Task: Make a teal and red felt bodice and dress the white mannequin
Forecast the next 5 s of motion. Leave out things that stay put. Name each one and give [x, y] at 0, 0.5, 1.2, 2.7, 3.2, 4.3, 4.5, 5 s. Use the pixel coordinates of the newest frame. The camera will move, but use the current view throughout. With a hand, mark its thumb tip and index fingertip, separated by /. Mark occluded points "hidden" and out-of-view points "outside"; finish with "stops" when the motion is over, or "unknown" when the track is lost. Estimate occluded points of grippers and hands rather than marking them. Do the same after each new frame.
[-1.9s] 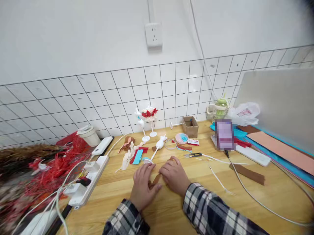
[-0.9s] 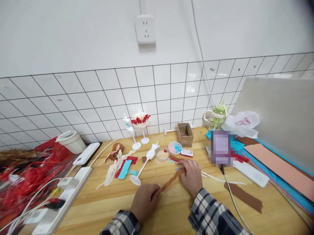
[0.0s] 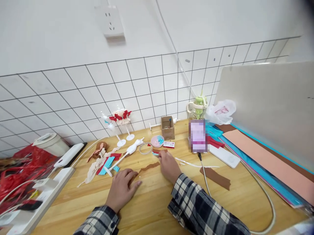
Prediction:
brown felt strip: [149, 167] [152, 170] [145, 173] [143, 169] [134, 170] [138, 168] [134, 167] [136, 172]
black thread snips: [158, 155] [160, 160] [193, 164] hidden [140, 181] [146, 179] [141, 181] [138, 185]
left hand: [137, 181]/[138, 176] [143, 178]/[144, 180] [138, 181]/[140, 185] [138, 179]/[141, 183] [128, 172]/[132, 177] [134, 176]/[138, 180] [130, 176]/[137, 173] [133, 179]/[140, 173]
right hand: [161, 160]/[159, 159] [161, 162]/[162, 162] [198, 165]/[192, 154] [160, 223]/[162, 211] [135, 175]/[135, 182] [142, 174]/[148, 169] [138, 178]/[138, 177] [140, 174]/[138, 192]

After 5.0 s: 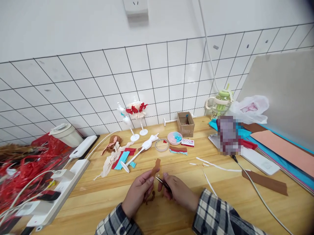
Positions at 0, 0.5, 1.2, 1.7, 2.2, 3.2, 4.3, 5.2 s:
brown felt strip: [156, 168] [159, 172] [159, 174] [158, 174] [157, 177] [157, 175] [174, 162] [174, 166]
black thread snips: [164, 185] [163, 186] [163, 186] [166, 193] [164, 191] [163, 181] [180, 164] [172, 170]
teal felt strip: [132, 164] [132, 164] [132, 164] [132, 164] [132, 164] [132, 164] [132, 164] [160, 178]
left hand: [155, 177]/[159, 170] [159, 182]/[163, 175] [156, 184]/[155, 167] [159, 186]/[162, 186] [159, 185]/[159, 192] [159, 182]/[161, 185] [121, 163]/[122, 156] [161, 181]/[157, 176]
right hand: [162, 172]/[160, 191] [160, 176]/[162, 192] [160, 175]/[164, 191] [162, 178]/[159, 193] [161, 180]/[164, 190] [161, 181]/[160, 178] [174, 164]/[173, 159] [163, 178]/[163, 175]

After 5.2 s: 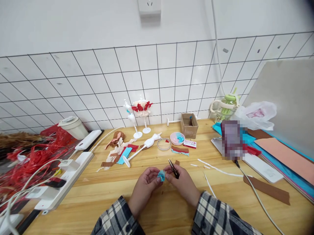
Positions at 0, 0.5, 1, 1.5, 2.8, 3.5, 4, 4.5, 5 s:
brown felt strip: [177, 164] [177, 164] [177, 164] [177, 164] [177, 164] [170, 183] [171, 178] [175, 170] [175, 170]
black thread snips: [174, 169] [171, 174] [173, 173] [176, 168] [165, 182] [178, 165] [180, 163] [166, 178] [166, 180]
teal felt strip: [161, 176] [157, 184] [163, 181] [163, 177] [149, 162] [149, 164] [156, 165] [155, 160] [159, 176]
left hand: [163, 178]/[159, 173] [158, 177]/[162, 179] [163, 179]/[164, 186] [160, 176]/[163, 176] [148, 168]/[150, 165] [146, 167]/[149, 167] [155, 168]/[157, 170] [155, 169]/[157, 163] [159, 173]/[161, 165]
right hand: [165, 176]/[164, 172] [164, 181]/[164, 180] [166, 180]/[167, 179] [169, 174]/[172, 174] [169, 172]/[163, 186] [170, 172]/[171, 175] [176, 167]/[176, 161] [169, 171]/[167, 189] [168, 174]/[166, 190]

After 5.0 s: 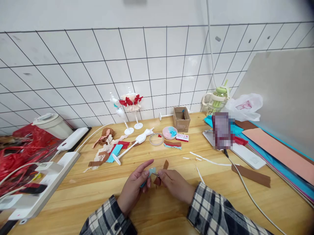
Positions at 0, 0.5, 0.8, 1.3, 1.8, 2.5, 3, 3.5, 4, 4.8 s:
black thread snips: [158, 176] [159, 181] [158, 180] [157, 177] [159, 178] [159, 179] [158, 179] [158, 181] [158, 181] [157, 183]
teal felt strip: [151, 173] [151, 175] [151, 177] [151, 172] [153, 173] [152, 171] [152, 170] [145, 192] [152, 173] [152, 177]
left hand: [150, 170]/[152, 161] [153, 174]/[153, 161] [155, 177]/[157, 174] [155, 176]/[153, 183] [154, 177]/[153, 183] [154, 176]/[154, 181] [154, 176]/[153, 181] [154, 178]/[155, 181] [154, 178]/[153, 181] [156, 182]/[152, 186]

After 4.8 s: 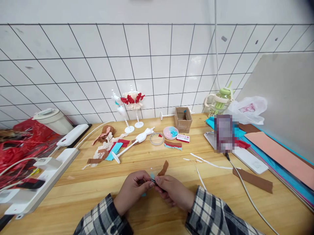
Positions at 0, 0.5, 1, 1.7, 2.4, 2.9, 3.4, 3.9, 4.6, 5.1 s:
brown felt strip: [164, 169] [164, 169] [164, 169] [164, 169] [164, 169] [164, 169] [164, 169] [160, 171] [155, 168] [155, 168]
black thread snips: [156, 184] [158, 184] [158, 183] [163, 174] [167, 156] [169, 162] [167, 160] [173, 157] [166, 163] [164, 165]
teal felt strip: [152, 177] [152, 175] [143, 191] [149, 178] [161, 170] [161, 171] [161, 169] [160, 164] [153, 170] [154, 175]
left hand: [155, 183]/[151, 186] [155, 181]/[151, 185] [153, 177]/[151, 181] [148, 173]/[148, 176] [153, 184]/[157, 183] [145, 172]/[147, 171] [155, 183]/[158, 177] [155, 182]/[158, 172] [155, 177]/[156, 171] [155, 179]/[155, 190]
right hand: [154, 175]/[160, 190] [156, 173]/[159, 190] [157, 172]/[158, 189] [153, 184]/[154, 182] [171, 162]/[163, 153] [169, 164]/[164, 163] [167, 164]/[166, 160] [164, 162]/[167, 163] [157, 168]/[160, 168] [157, 175]/[161, 168]

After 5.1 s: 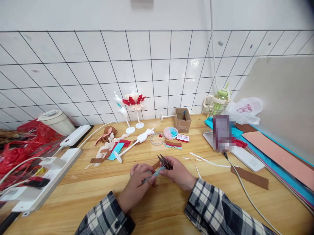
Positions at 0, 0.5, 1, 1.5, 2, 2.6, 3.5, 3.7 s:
brown felt strip: [156, 164] [157, 164] [160, 162] [160, 162] [158, 158] [152, 159] [148, 138] [148, 138]
black thread snips: [165, 163] [165, 159] [169, 156] [170, 157] [172, 163] [184, 115] [154, 168] [157, 168]
teal felt strip: [156, 173] [156, 172] [161, 166] [160, 167] [159, 164] [144, 169] [146, 173] [145, 177]
small teal felt scrap: hidden hidden hidden hidden [163, 163] [183, 118] [183, 112] [183, 112]
left hand: [156, 176]/[156, 187] [154, 180]/[157, 171] [155, 185]/[159, 174] [155, 185]/[159, 174] [151, 180]/[155, 164] [142, 169]/[148, 166] [147, 166]/[147, 160] [148, 166]/[148, 162]
right hand: [158, 172]/[162, 166] [164, 165]/[164, 162] [169, 162]/[168, 159] [168, 161]/[169, 159] [169, 163]/[168, 165] [187, 119]/[186, 117] [145, 174]/[147, 171] [151, 173]/[152, 174]

